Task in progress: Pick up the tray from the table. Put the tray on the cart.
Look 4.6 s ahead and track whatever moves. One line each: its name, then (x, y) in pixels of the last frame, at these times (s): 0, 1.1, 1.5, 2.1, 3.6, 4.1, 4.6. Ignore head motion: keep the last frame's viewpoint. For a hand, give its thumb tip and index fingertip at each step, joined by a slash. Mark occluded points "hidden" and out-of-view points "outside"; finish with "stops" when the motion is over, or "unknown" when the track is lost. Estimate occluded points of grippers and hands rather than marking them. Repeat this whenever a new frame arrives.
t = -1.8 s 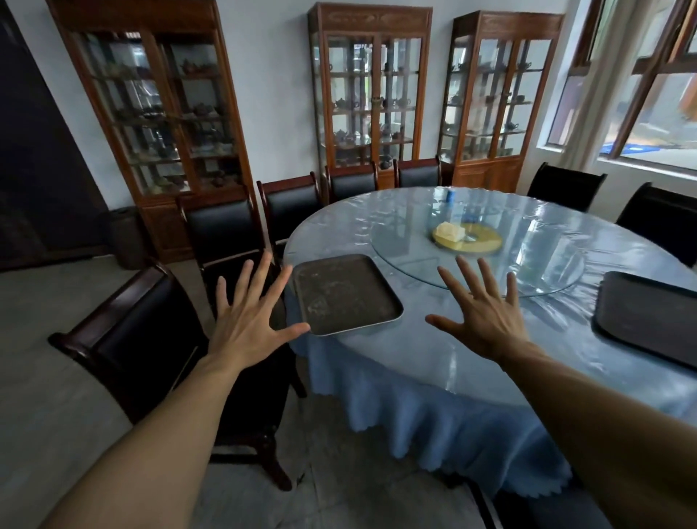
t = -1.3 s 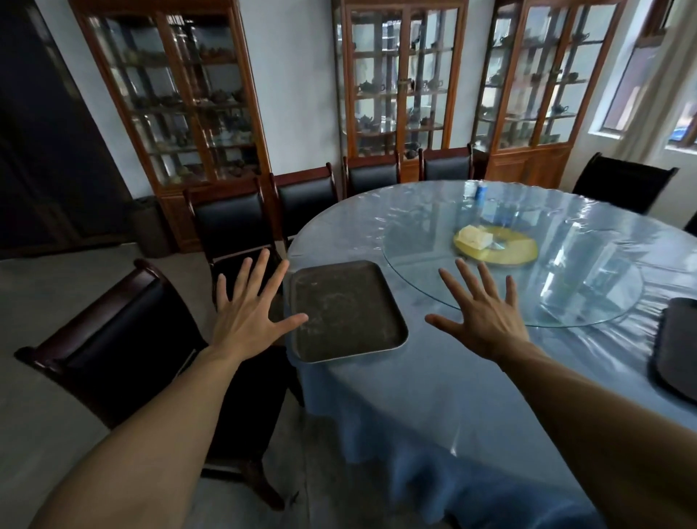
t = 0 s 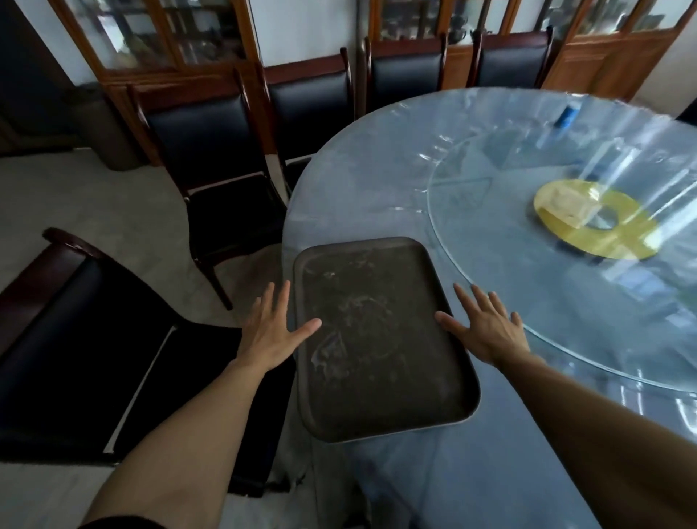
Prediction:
dark tray with white scuff marks: (380, 333) (379, 332) (390, 324) (498, 329) hidden hidden hidden
left hand: (320, 320)/(283, 281) (300, 271)/(311, 307) (311, 247)/(322, 282) (413, 206)/(418, 253) unknown
right hand: (439, 314)/(458, 283) (442, 267)/(443, 300) (479, 259)/(465, 294) (694, 286)/(627, 320) unknown

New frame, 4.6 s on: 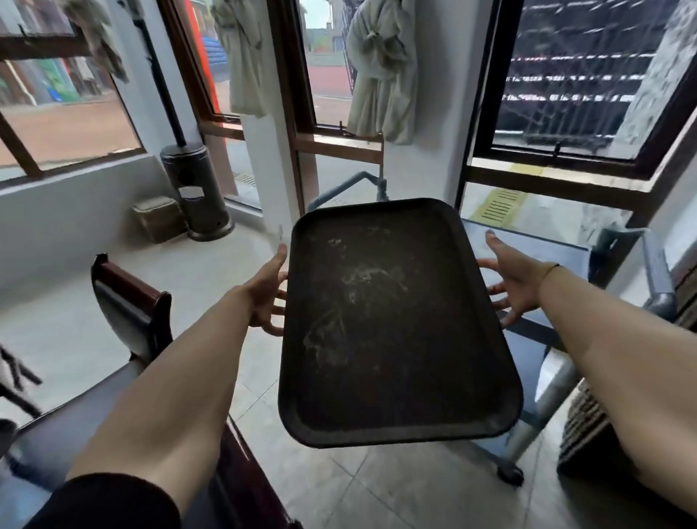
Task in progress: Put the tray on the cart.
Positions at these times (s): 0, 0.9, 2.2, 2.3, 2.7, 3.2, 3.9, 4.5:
dark tray with white scuff marks: (391, 315) (422, 260) (413, 230) (409, 232) (399, 247) (392, 262) stops
left hand: (286, 244)/(304, 278) (363, 193)/(367, 225) (371, 168)/(375, 193) (370, 169)/(372, 195) (367, 187)/(366, 210) (364, 201)/(362, 221) (366, 206)/(361, 224) (363, 196)/(357, 198)
right hand: (487, 231)/(470, 264) (499, 196)/(485, 225) (469, 181)/(460, 205) (464, 184)/(454, 207) (447, 203)/(437, 223) (439, 220)/(429, 240) (438, 224)/(428, 243) (418, 206)/(430, 210)

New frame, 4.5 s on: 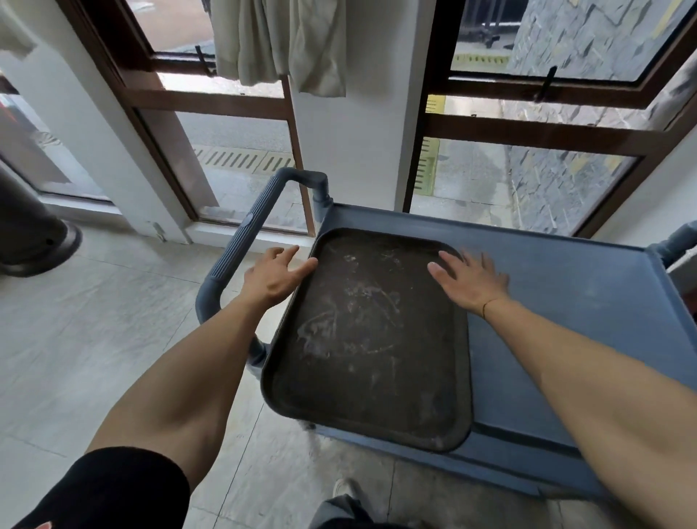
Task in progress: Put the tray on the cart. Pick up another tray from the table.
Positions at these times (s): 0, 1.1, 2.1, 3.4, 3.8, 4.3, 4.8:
left hand: (313, 258)/(294, 247) outside unknown
right hand: (431, 263)/(441, 251) (138, 441)/(126, 380) unknown

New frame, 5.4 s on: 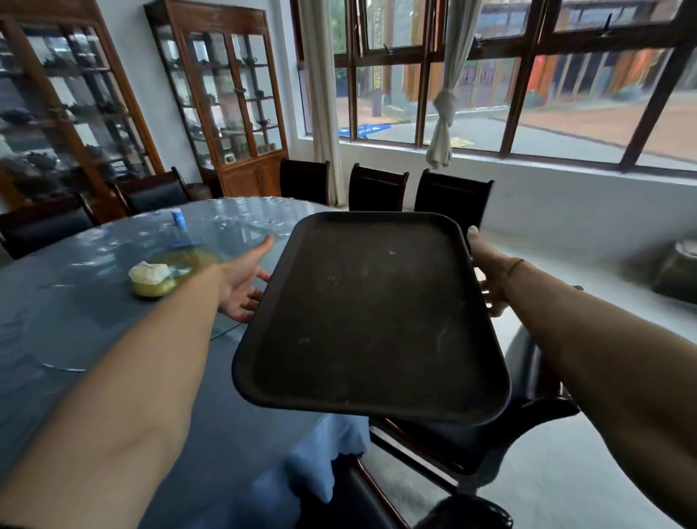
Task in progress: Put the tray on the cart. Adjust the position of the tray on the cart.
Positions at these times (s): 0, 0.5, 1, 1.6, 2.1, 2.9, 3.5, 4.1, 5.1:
plain dark brown tray: (376, 308) (477, 323) outside hidden hidden hidden hidden hidden hidden
left hand: (276, 232)/(283, 282) (370, 220)/(368, 279) (636, 268)/(580, 332) unknown
right hand: (473, 224)/(456, 275) (630, 243)/(587, 299) outside unknown

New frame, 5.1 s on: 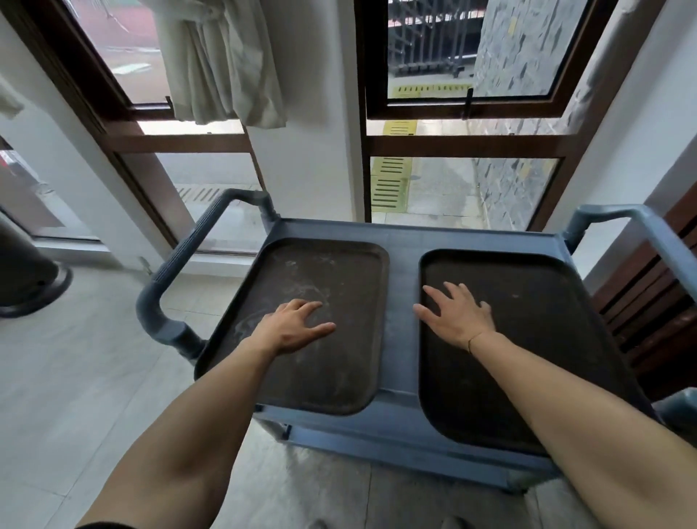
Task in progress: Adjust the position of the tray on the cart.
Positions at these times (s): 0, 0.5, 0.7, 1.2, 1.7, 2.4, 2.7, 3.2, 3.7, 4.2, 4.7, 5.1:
left hand: (332, 325)/(318, 302) (265, 379)/(270, 341) (254, 403)/(269, 350) (248, 395)/(271, 351) (258, 364)/(277, 324) (263, 360)/(280, 326) (256, 372)/(274, 328) (256, 379)/(276, 336) (255, 375)/(273, 344) (260, 385)/(261, 343) (415, 393)/(400, 341) (505, 468)/(504, 392)
right hand: (416, 305)/(427, 287) (295, 367)/(314, 339) (268, 406)/(291, 359) (271, 403)/(277, 356) (277, 367)/(283, 332) (283, 364)/(286, 332) (280, 361)/(287, 332) (284, 383)/(285, 344) (285, 384)/(285, 352) (290, 411)/(287, 362) (449, 410)/(448, 360) (542, 470)/(529, 404)

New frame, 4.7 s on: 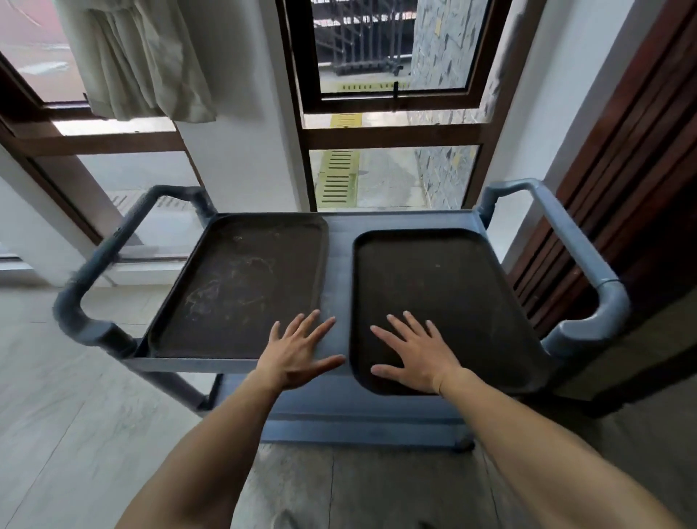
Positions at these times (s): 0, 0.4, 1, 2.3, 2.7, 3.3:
plain dark brown tray: (438, 305) (438, 305) (429, 290) (425, 271) (426, 275) (428, 284)
left hand: (345, 356)/(334, 313) (428, 410)/(427, 347) (422, 371)/(433, 331) (423, 352)/(420, 315) (407, 380)/(414, 325) (401, 371)/(417, 338)
right hand: (378, 367)/(377, 325) (456, 405)/(448, 354) (444, 369)/(439, 332) (439, 348)/(437, 318) (459, 384)/(440, 326) (461, 370)/(442, 339)

